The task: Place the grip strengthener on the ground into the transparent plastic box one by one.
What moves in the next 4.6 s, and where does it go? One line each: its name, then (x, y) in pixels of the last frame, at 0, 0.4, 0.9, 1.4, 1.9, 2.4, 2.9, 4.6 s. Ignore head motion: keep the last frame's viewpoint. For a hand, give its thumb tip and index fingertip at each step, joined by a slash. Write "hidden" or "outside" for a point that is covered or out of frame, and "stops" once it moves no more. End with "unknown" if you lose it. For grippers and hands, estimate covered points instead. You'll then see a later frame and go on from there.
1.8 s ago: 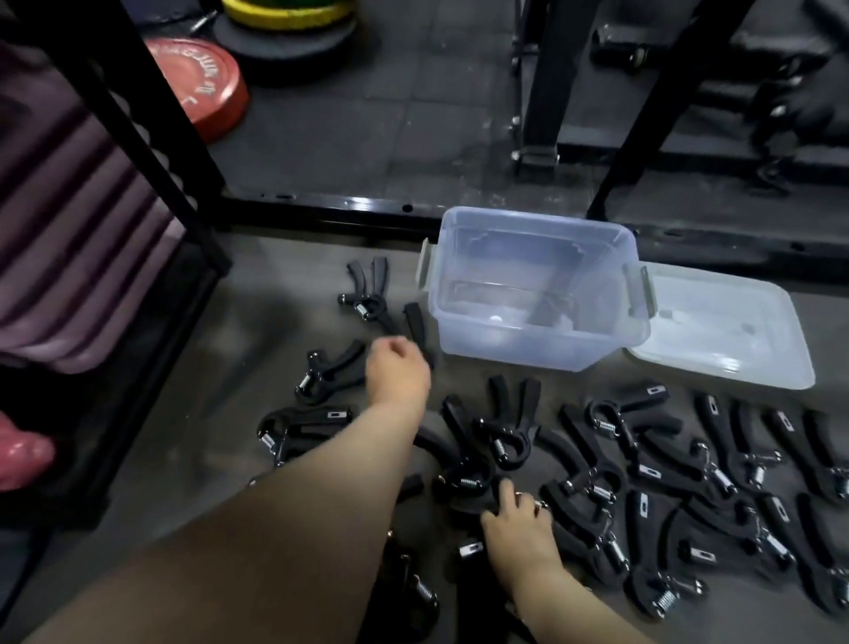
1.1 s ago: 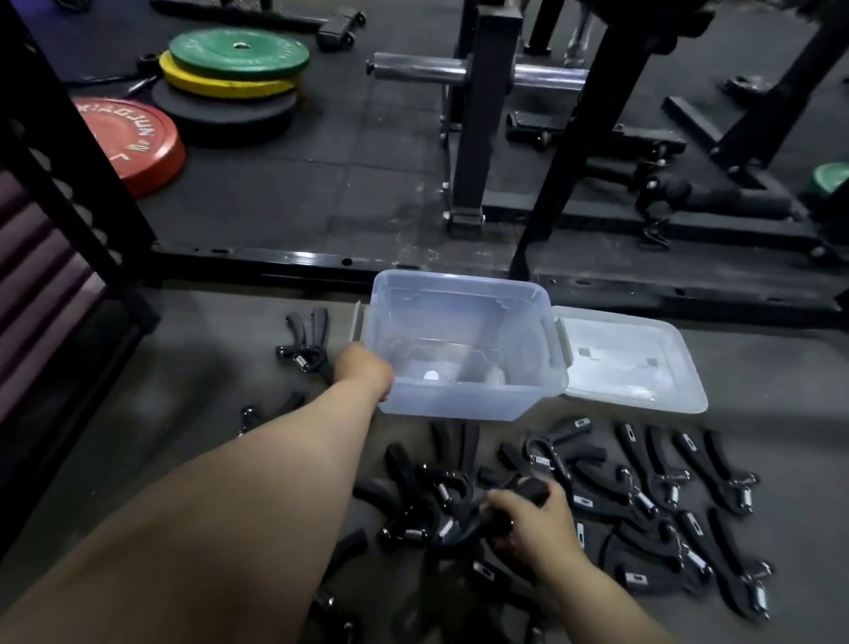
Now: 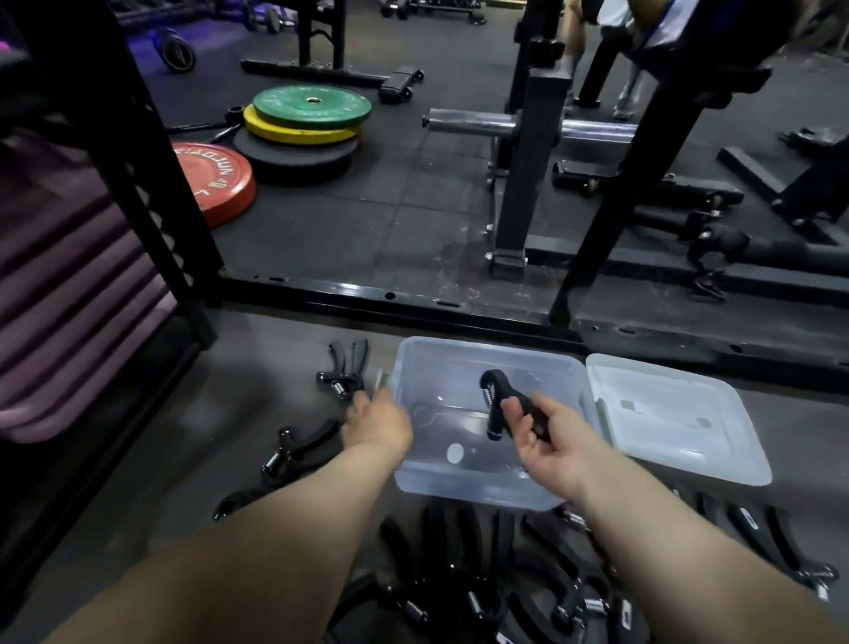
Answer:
transparent plastic box: (491, 422) (506, 422) (510, 420) (508, 420) (496, 412) (510, 415) (517, 415) (514, 434)
black grip strengthener: (511, 405) (468, 425) (437, 444) (436, 440) (451, 445) stops
black grip strengthener: (488, 564) (488, 564) (488, 564) (488, 564) (488, 564) (480, 553) (465, 584) (500, 455)
left hand: (391, 408)/(383, 398) (396, 383)/(393, 366) (395, 384)/(393, 367) (397, 384)/(392, 367) (398, 392)/(394, 372) (408, 386)/(404, 368) (409, 385)/(404, 364) (405, 401)/(399, 371)
right hand: (527, 392)/(510, 400) (476, 401)/(474, 431) (447, 446)/(459, 466) (459, 451)/(460, 458) (480, 503)/(471, 491) (465, 605)/(488, 561) (451, 565)/(482, 587) (511, 473)/(517, 473)

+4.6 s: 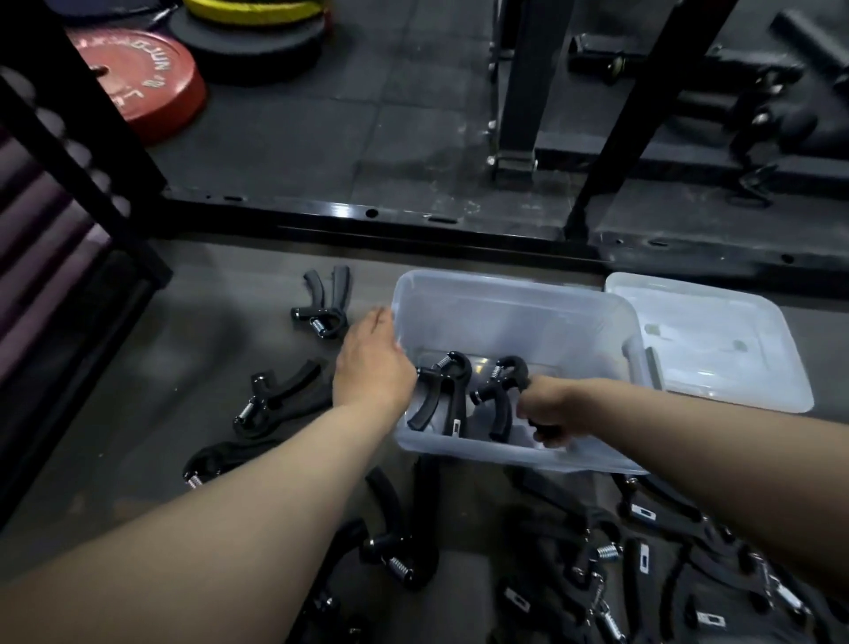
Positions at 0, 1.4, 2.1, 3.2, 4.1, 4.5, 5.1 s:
black grip strengthener: (573, 519) (573, 519) (561, 508) (523, 376) (486, 396) (479, 397) (452, 384)
left hand: (389, 338)/(381, 302) (390, 343)/(389, 308) (403, 342)/(408, 325) (403, 343)/(405, 305) (403, 338)/(399, 301) (406, 333)/(395, 306) (403, 327)/(396, 299)
right hand: (519, 414)/(526, 414) (522, 415)/(527, 394) (568, 554)/(559, 519) (564, 379)/(530, 340) (526, 387)/(533, 414) (510, 412)/(518, 399) (475, 408)/(483, 416)

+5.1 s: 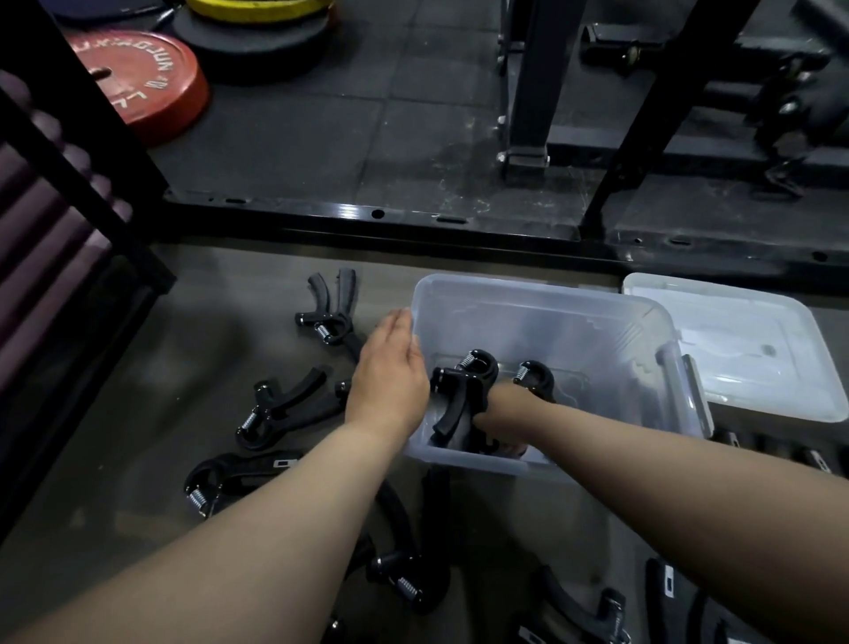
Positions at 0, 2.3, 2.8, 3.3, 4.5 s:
transparent plastic box: (553, 373) (552, 375) (546, 377) (549, 377) (558, 429)
black grip strengthener: (533, 385) (533, 385) hidden hidden (548, 499)
black grip strengthener: (463, 396) hidden (462, 427) stops
black grip strengthener: (411, 547) (411, 547) (411, 547) (411, 547) (396, 585)
left hand: (411, 336)/(403, 306) (410, 337)/(404, 307) (411, 337)/(404, 307) (410, 337)/(404, 307) (403, 397)/(396, 348)

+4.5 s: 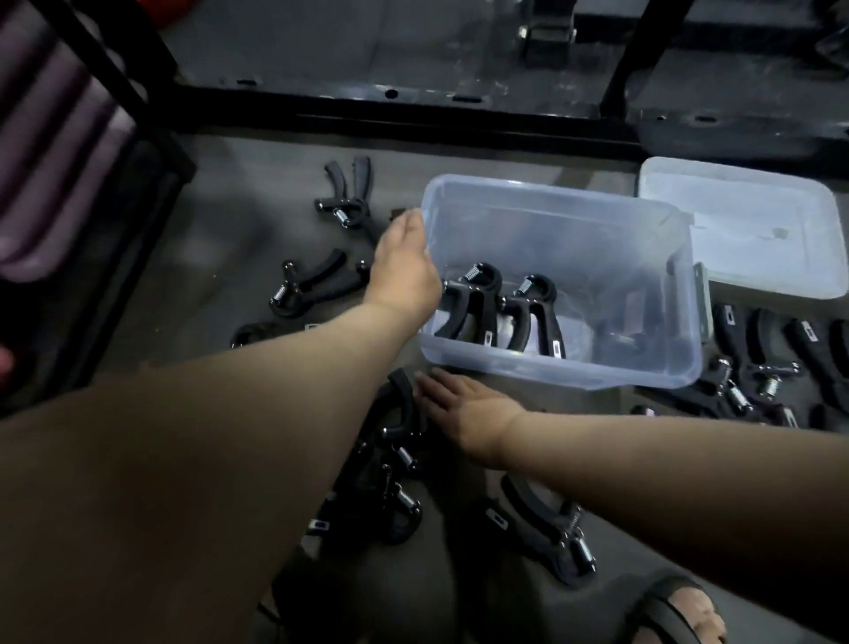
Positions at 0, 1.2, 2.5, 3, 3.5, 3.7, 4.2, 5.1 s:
transparent plastic box: (560, 281) (552, 282) (554, 279) (555, 279) (554, 271) (553, 269) (547, 294) (563, 294)
black grip strengthener: (414, 414) (544, 299) (534, 304) (534, 304) (557, 323) stops
black grip strengthener: (566, 462) (566, 462) (566, 462) (566, 462) (566, 462) (566, 462) (544, 461) (541, 441)
right hand: (439, 417)/(416, 384) (559, 311)/(570, 310) (551, 326)/(562, 307) (553, 336)/(559, 337) (568, 291)/(552, 285) (552, 430)/(540, 429) (580, 493)/(506, 449) (556, 388)/(562, 382)

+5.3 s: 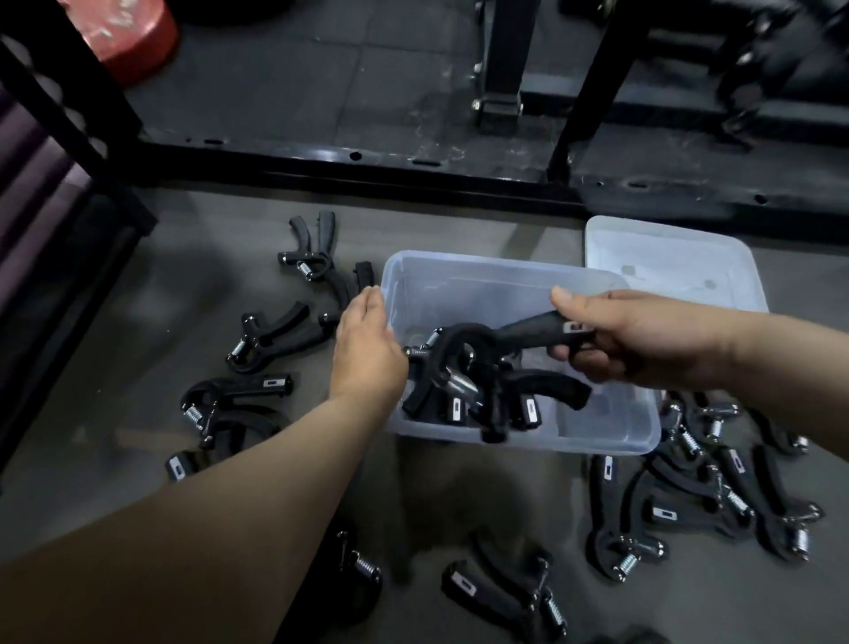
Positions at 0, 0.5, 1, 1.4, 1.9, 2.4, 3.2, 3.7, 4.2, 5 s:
transparent plastic box: (517, 351) (516, 351) (517, 350) (513, 347) (514, 347) (511, 351) (513, 370) stops
black grip strengthener: (494, 365) (470, 357) (435, 372) (433, 371) (433, 371) (435, 385) stops
black grip strengthener: (507, 588) (507, 588) (507, 588) (507, 588) (507, 588) (507, 588) (501, 608) (512, 589) (537, 377) (499, 390)
left hand: (380, 323)/(368, 283) (381, 323)/(369, 285) (380, 325)/(369, 284) (380, 325)/(369, 283) (379, 326)/(369, 284) (386, 338)/(375, 291) (379, 366)/(368, 313) (376, 360)/(367, 308) stops
right hand: (547, 297)/(551, 352) (496, 362)/(489, 371) (453, 387)/(450, 391) (441, 391)/(455, 396) (442, 385)/(460, 376) (468, 392)/(470, 399) (517, 592)/(507, 593) (515, 564)/(510, 562) (536, 355)/(538, 375) (508, 397)/(528, 372)

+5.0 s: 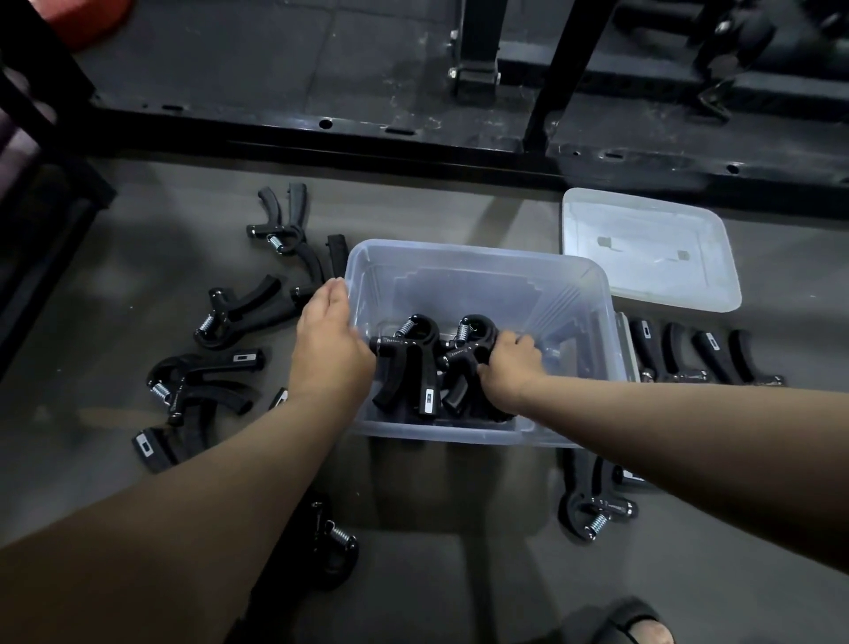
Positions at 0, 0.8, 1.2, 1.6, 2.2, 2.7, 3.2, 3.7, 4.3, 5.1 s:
transparent plastic box: (484, 343) (487, 341) (486, 341) (485, 341) (467, 346) (478, 331) (485, 321) (510, 305) (554, 300) (555, 298)
black grip strengthener: (475, 361) (477, 363) (474, 363) (474, 363) (495, 345) stops
black grip strengthener: hidden hidden hidden hidden hidden (633, 340) (644, 326) (662, 335) (706, 302) (819, 217)
left hand: (343, 329)/(335, 277) (351, 307)/(335, 276) (348, 307)/(332, 274) (348, 308)/(332, 274) (348, 319)/(347, 293) (369, 298)/(370, 286) (384, 272)/(375, 257) (408, 261)/(411, 246) (436, 258)/(432, 225) (437, 260)/(434, 227)
right hand: (483, 366)/(503, 343) (457, 373)/(508, 351) (464, 366)/(517, 341) (457, 359)/(517, 343) (616, 311)/(581, 303) (616, 435)/(616, 399) (639, 376)/(613, 322) (644, 371)/(640, 325) (647, 346)/(669, 313) (797, 220)/(743, 234)

